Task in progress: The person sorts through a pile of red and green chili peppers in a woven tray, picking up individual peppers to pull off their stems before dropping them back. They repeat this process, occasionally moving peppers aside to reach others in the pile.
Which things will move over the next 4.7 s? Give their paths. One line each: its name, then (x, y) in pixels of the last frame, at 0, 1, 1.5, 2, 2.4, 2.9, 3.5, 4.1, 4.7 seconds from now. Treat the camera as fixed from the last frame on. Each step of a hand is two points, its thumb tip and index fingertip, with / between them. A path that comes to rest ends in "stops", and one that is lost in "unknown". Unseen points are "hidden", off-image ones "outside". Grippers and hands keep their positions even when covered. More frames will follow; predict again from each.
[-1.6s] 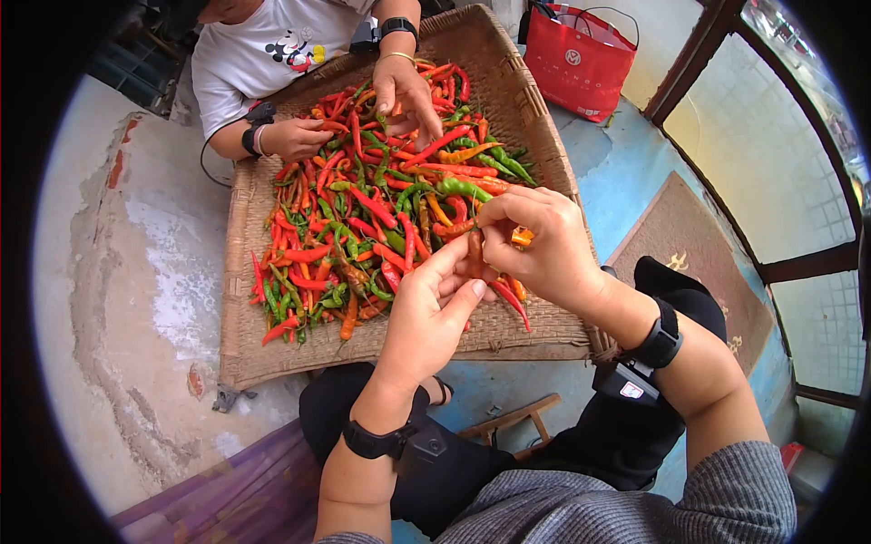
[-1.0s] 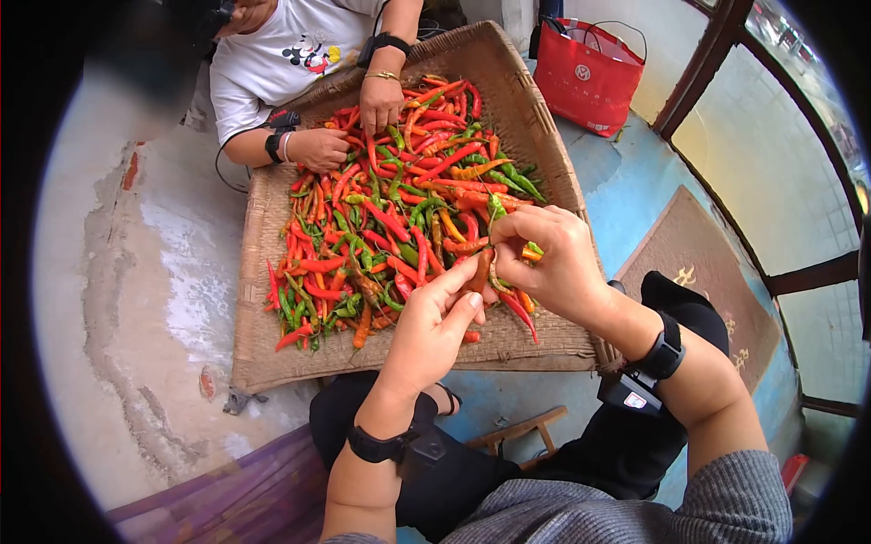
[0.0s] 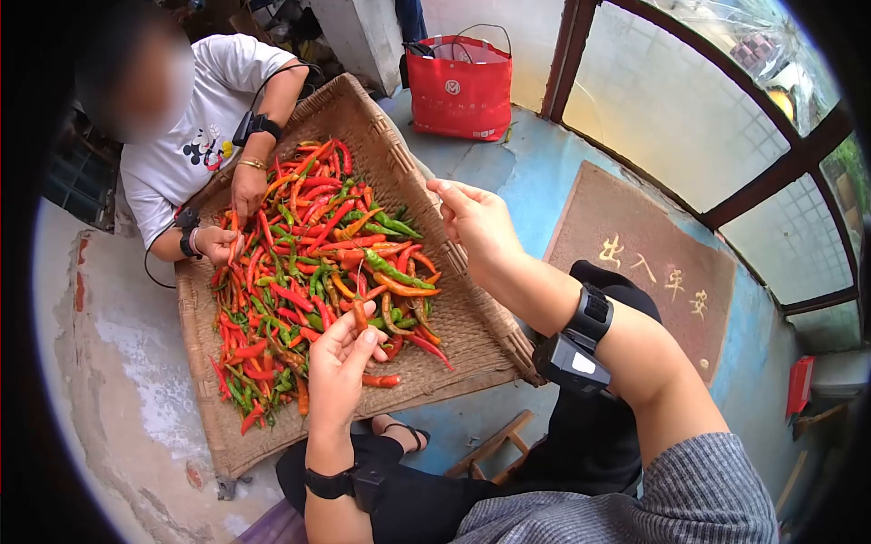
long orange-red chili pepper: (361, 320) (318, 356) (368, 344) (356, 342) (355, 341) (353, 348) (356, 357) (361, 397) (356, 382)
left hand: (373, 329)/(370, 304) (323, 366)/(304, 330) (383, 347)/(358, 303) (259, 294)/(200, 276) (362, 340)/(326, 283) (363, 347)/(363, 330) (364, 351)/(367, 334) (364, 352)/(379, 352) (362, 347)/(368, 354)
right hand: (439, 185)/(427, 189) (367, 244)/(358, 246) (389, 343)/(355, 332) (391, 329)/(383, 322) (383, 334)/(373, 318) (374, 339)/(366, 322) (374, 339)/(378, 329) (365, 342)/(366, 343) (363, 343)/(365, 343)

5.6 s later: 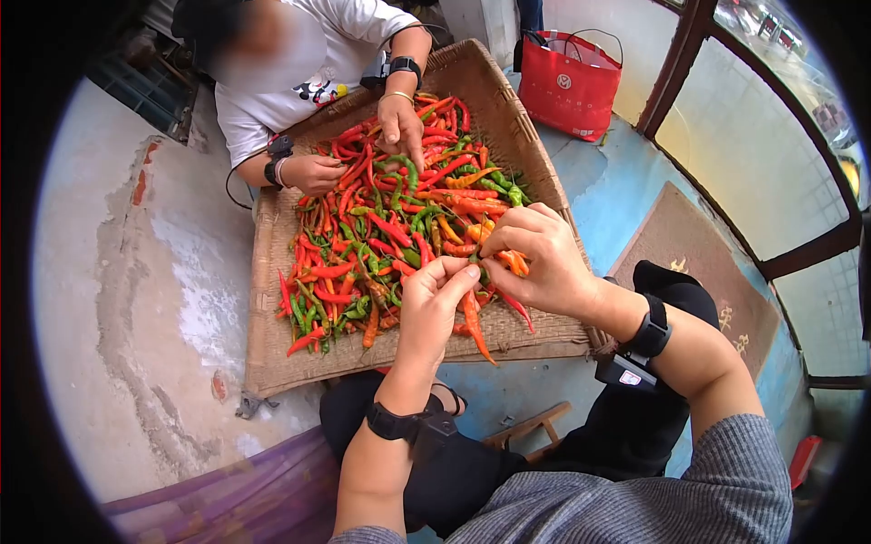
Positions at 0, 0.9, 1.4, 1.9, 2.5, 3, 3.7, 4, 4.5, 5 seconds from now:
long orange-red chili pepper: (472, 316) (476, 324) (488, 306) (483, 298) (487, 314) (480, 322) (487, 330) (473, 323) (456, 319) (467, 321)
left hand: (472, 269)/(478, 271) (472, 274)/(482, 276) (479, 277)/(476, 267) (484, 282)/(478, 271) (480, 283)/(475, 273) (477, 281)/(480, 276) (482, 283)/(489, 282) (473, 283)/(487, 281) (464, 278)/(480, 275) (473, 274)/(484, 276)
right hand: (492, 264)/(496, 256) (497, 264)/(498, 260) (493, 269)/(495, 260) (498, 268)/(497, 265) (497, 267)/(499, 265) (496, 278)/(496, 266) (499, 273)/(499, 267) (498, 269)/(500, 264) (505, 251)/(506, 246) (497, 268)/(497, 262)

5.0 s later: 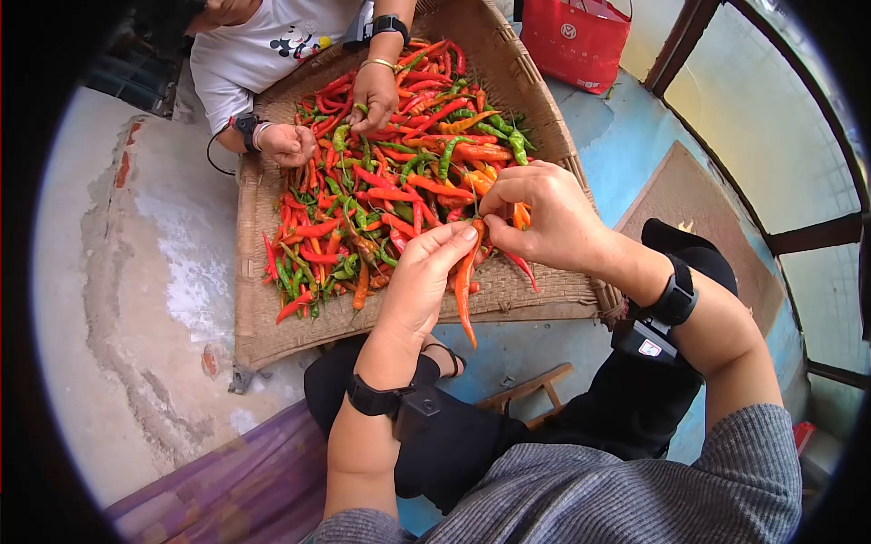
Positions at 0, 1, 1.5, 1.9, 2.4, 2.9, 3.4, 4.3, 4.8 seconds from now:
long orange-red chili pepper: (463, 280) (451, 250) (453, 243) (456, 236) (439, 254) (452, 244) (455, 272) (454, 286) (452, 288)
left hand: (469, 227)/(482, 229) (472, 241)/(477, 231) (467, 238)/(463, 231) (460, 236)/(461, 228) (459, 242)/(463, 228) (467, 241)/(468, 224) (460, 238)/(473, 234) (447, 237)/(463, 238) (442, 237)/(458, 236)
right hand: (497, 219)/(497, 212) (501, 215)/(502, 209) (497, 219)/(490, 208) (496, 217)/(488, 209) (496, 223)/(492, 218) (490, 217)/(488, 211) (484, 212)/(478, 196) (484, 230)/(474, 228) (481, 227)/(470, 222)

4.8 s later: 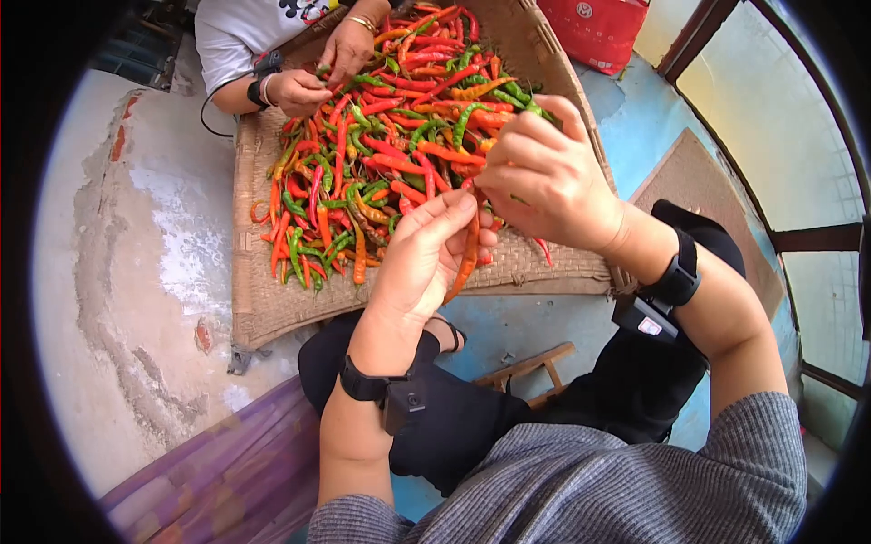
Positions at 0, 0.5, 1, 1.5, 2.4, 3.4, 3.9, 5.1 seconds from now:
long orange-red chili pepper: (470, 253) (474, 244) (472, 237) (476, 235) (467, 214) (473, 222) (466, 222) (470, 245)
left hand: (460, 198)/(476, 198) (464, 194)/(483, 193) (481, 200)/(485, 192) (487, 205)/(488, 200) (480, 208)/(483, 190) (477, 197)/(483, 189) (470, 195)/(480, 189) (477, 212)/(494, 205)
right hand: (503, 189)/(493, 182) (501, 174)/(498, 172) (502, 181)/(498, 174) (502, 178)/(505, 176) (488, 184)/(497, 180) (490, 172)/(498, 173) (490, 185)/(481, 174) (499, 204)/(493, 203)

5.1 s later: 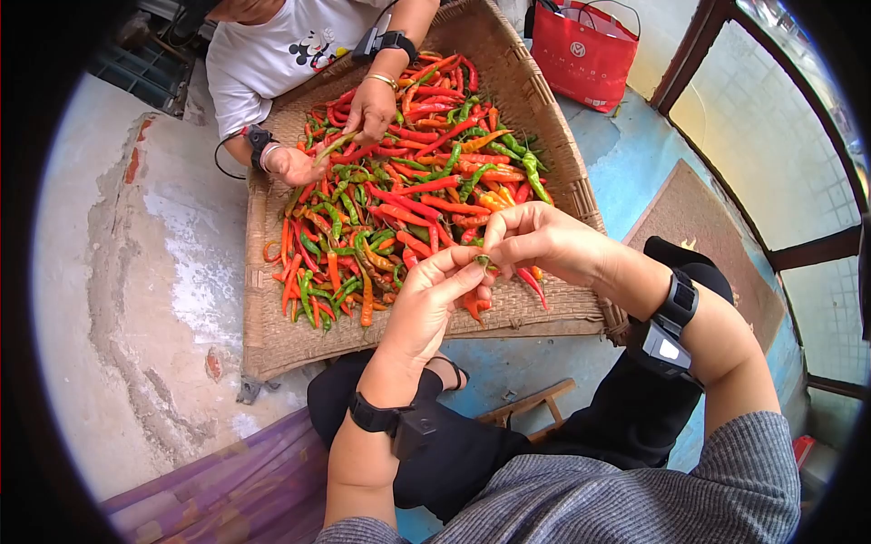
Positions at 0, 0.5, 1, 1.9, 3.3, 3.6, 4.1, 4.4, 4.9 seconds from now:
long orange-red chili pepper: (468, 294) (472, 278) (469, 277) (457, 295) (467, 272) (473, 270) (506, 243) (499, 251) (513, 270)
left hand: (475, 264)/(489, 257) (474, 259)/(485, 250) (473, 264)/(483, 254) (471, 259)/(486, 250) (472, 251)/(479, 233) (479, 253)/(483, 231) (463, 252)/(464, 238) (460, 248)/(466, 239) (469, 251)/(474, 249)
right hand: (493, 257)/(488, 256) (490, 255)/(488, 257) (501, 254)/(492, 252) (494, 253)/(489, 243) (478, 256)/(478, 266) (481, 257)/(481, 269) (493, 246)/(495, 237) (484, 255)/(489, 246) (481, 249)/(483, 260)

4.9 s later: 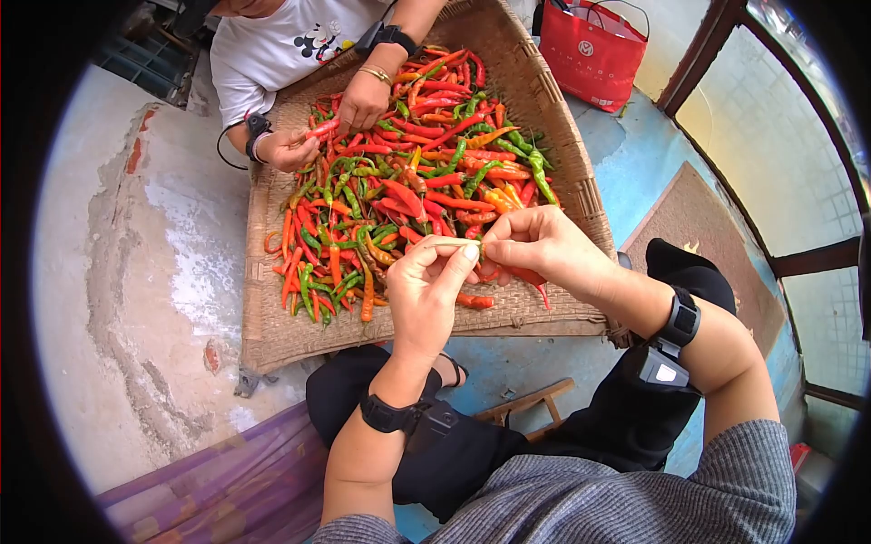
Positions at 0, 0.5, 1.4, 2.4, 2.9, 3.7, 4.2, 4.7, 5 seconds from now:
long orange-red chili pepper: (517, 269) (517, 277) (506, 250) (502, 266) (493, 263) (483, 291) (482, 291) (481, 290) (472, 273)
left hand: (473, 249)/(479, 247) (471, 253)/(476, 257) (466, 252)/(464, 239) (455, 238)/(467, 238) (454, 242)/(473, 248) (456, 241)/(472, 253) (466, 240)/(479, 257) (462, 231)/(476, 243) (436, 226)/(452, 228)
right hand: (486, 247)/(487, 258) (482, 255)/(486, 264) (490, 252)/(492, 249) (486, 257)/(482, 248) (479, 264)/(481, 259) (498, 255)/(489, 246) (503, 248)/(500, 247) (495, 255)/(507, 253) (490, 256)/(504, 242)

